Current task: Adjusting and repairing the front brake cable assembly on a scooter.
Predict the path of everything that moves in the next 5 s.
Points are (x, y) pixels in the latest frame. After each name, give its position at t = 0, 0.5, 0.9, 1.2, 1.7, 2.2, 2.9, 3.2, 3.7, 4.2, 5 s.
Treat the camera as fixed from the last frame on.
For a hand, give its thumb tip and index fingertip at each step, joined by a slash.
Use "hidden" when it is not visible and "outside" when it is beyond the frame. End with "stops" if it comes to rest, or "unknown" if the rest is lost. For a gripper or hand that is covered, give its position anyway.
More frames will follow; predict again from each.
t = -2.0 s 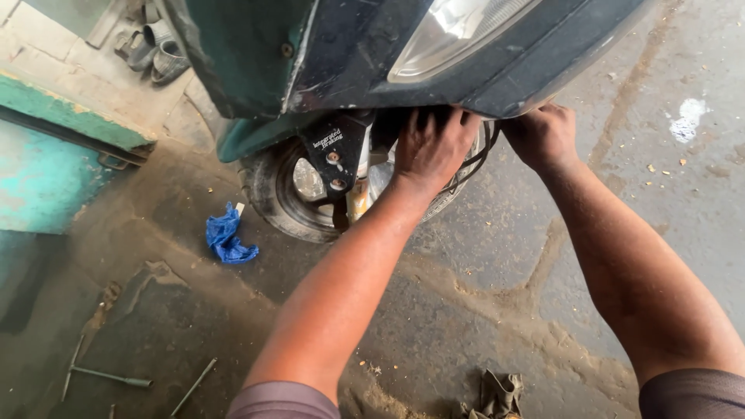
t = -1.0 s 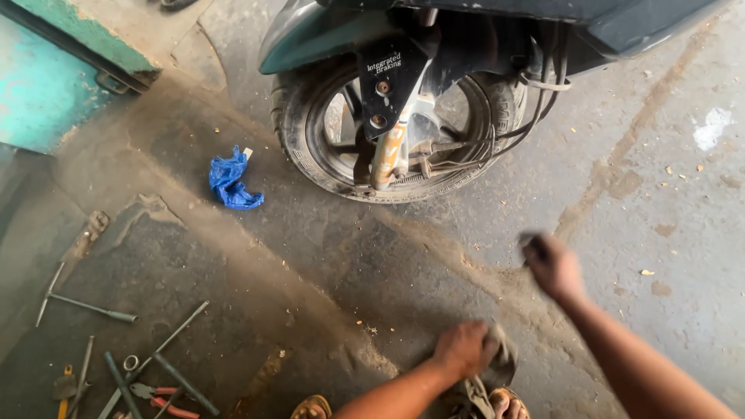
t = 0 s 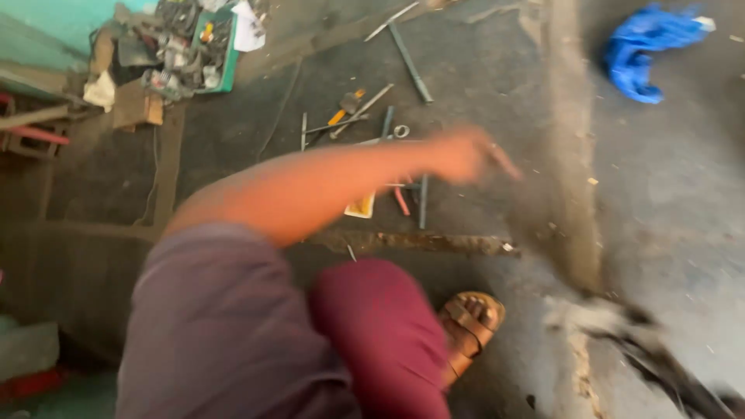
yellow screwdriver with green handle: (352, 254) (352, 254) (400, 260) (563, 171) outside outside outside outside outside outside outside
left hand: (476, 181)/(509, 181) (367, 204)/(355, 199) (428, 262)/(423, 272) (564, 176)/(570, 181) outside outside outside outside outside outside outside

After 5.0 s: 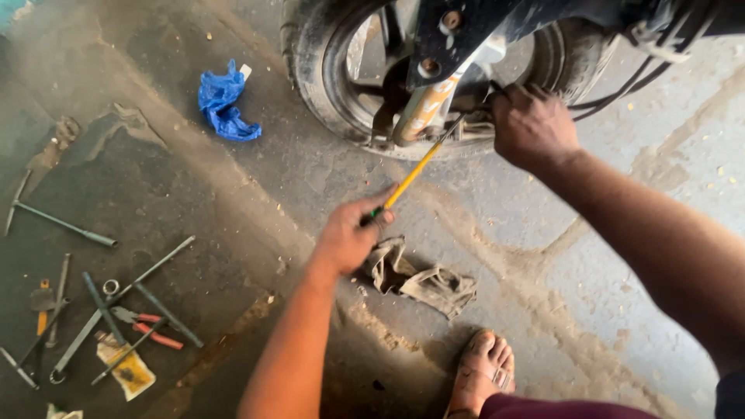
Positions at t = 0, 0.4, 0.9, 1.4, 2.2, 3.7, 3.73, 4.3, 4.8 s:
yellow screwdriver with green handle: (406, 183) (399, 182) (444, 259) (620, 228) (566, 248) (457, 202) (457, 201) (466, 195) (436, 171)
left hand: (396, 219)/(399, 192) (389, 212)/(392, 187) (430, 275)/(430, 266) (422, 271)/(438, 250) (480, 280)/(497, 247) (466, 251)/(450, 219) (466, 252)/(450, 220) (462, 242)/(458, 218) (421, 214)/(424, 193)
right hand: (499, 110)/(500, 105) (506, 115)/(501, 111) (483, 221)/(464, 202) (657, 210)/(662, 202) (567, 246)/(577, 234) (462, 149)/(448, 149) (462, 149)/(447, 149) (482, 140)/(467, 142) (556, 133)/(536, 132)

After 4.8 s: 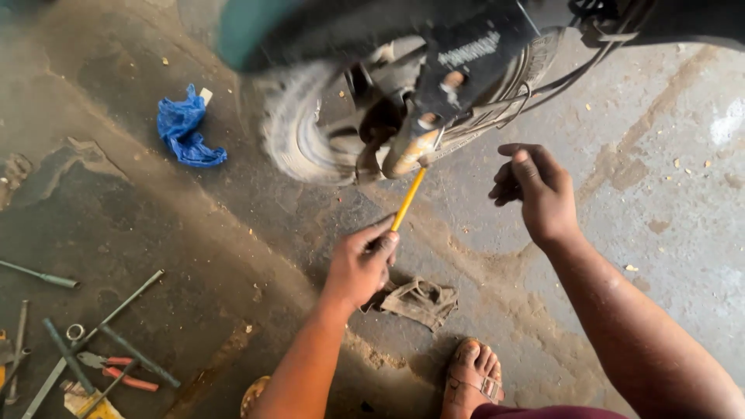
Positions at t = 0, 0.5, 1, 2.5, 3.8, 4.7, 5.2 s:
yellow screwdriver with green handle: (407, 204) (413, 201) (370, 186) (243, 289) stops
black cable with metal end: (545, 88) (545, 88) (545, 88) (545, 88) (545, 88) (573, 91) (572, 92)
scooter front wheel: (398, 107) (369, 108) (394, 87) (409, 89) (408, 87) (414, 79) (410, 84)
left hand: (395, 239)/(397, 215) (412, 241)/(412, 220) (347, 214)/(353, 199) (403, 179)/(349, 121) (427, 135)/(370, 87) (464, 99)/(477, 110) (462, 98)/(456, 91)
right hand: (522, 151)/(503, 149) (439, 115)/(446, 98) (447, 121)/(456, 109) (466, 123)/(467, 108) (478, 129)/(467, 113) (490, 112)/(478, 96) (485, 109)/(483, 92)

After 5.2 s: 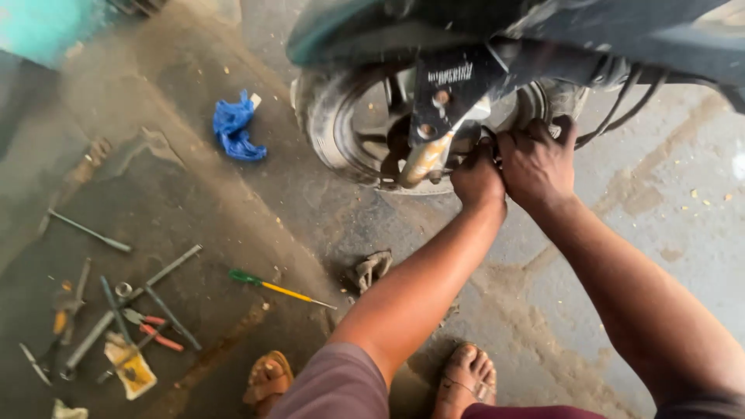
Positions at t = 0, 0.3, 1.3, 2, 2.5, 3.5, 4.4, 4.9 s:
black cable with metal end: (584, 139) (592, 127) (576, 137) (576, 137) (596, 129) (551, 137) (513, 179) (511, 176)
left hand: (482, 136)/(478, 129) (489, 143)/(481, 141) (450, 149)/(410, 111) (452, 157)/(409, 113) (437, 187)/(404, 158) (496, 187)/(492, 175) (495, 202)/(491, 206) (494, 203)/(492, 207)
right hand: (503, 147)/(502, 132) (505, 145)/(514, 125) (496, 164)/(482, 142) (500, 158)/(485, 149) (528, 157)/(508, 146) (516, 183)/(504, 168) (476, 224)/(461, 223) (473, 225)/(464, 228)

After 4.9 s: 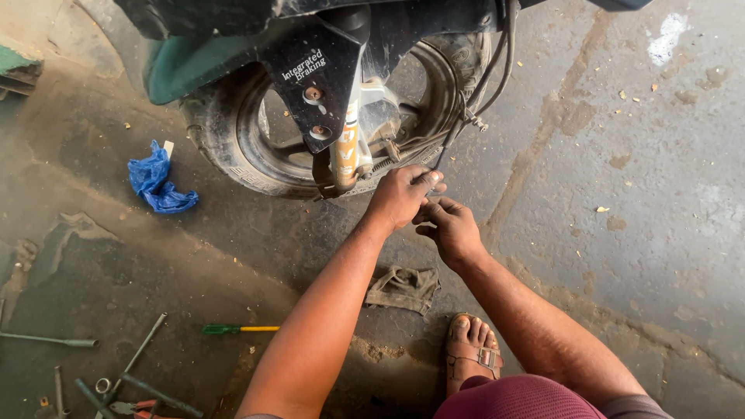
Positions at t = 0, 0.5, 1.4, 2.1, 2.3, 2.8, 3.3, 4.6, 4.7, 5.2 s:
right hand: (427, 202)/(420, 207) (429, 205)/(420, 206) (418, 227)/(414, 230) (425, 217)/(423, 218) (423, 215)/(424, 218) (427, 209)/(424, 210) (430, 208)/(421, 210) (426, 204)/(428, 207) (429, 205)/(425, 206) (431, 207)/(432, 210)

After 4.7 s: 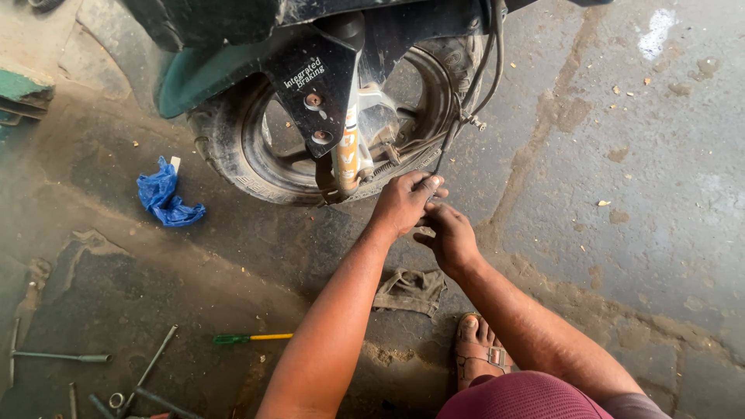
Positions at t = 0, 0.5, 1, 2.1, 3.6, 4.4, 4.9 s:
right hand: (430, 206)/(426, 207) (432, 208)/(433, 211) (444, 208)/(429, 210) (445, 211)/(432, 215) (444, 208)/(437, 211) stops

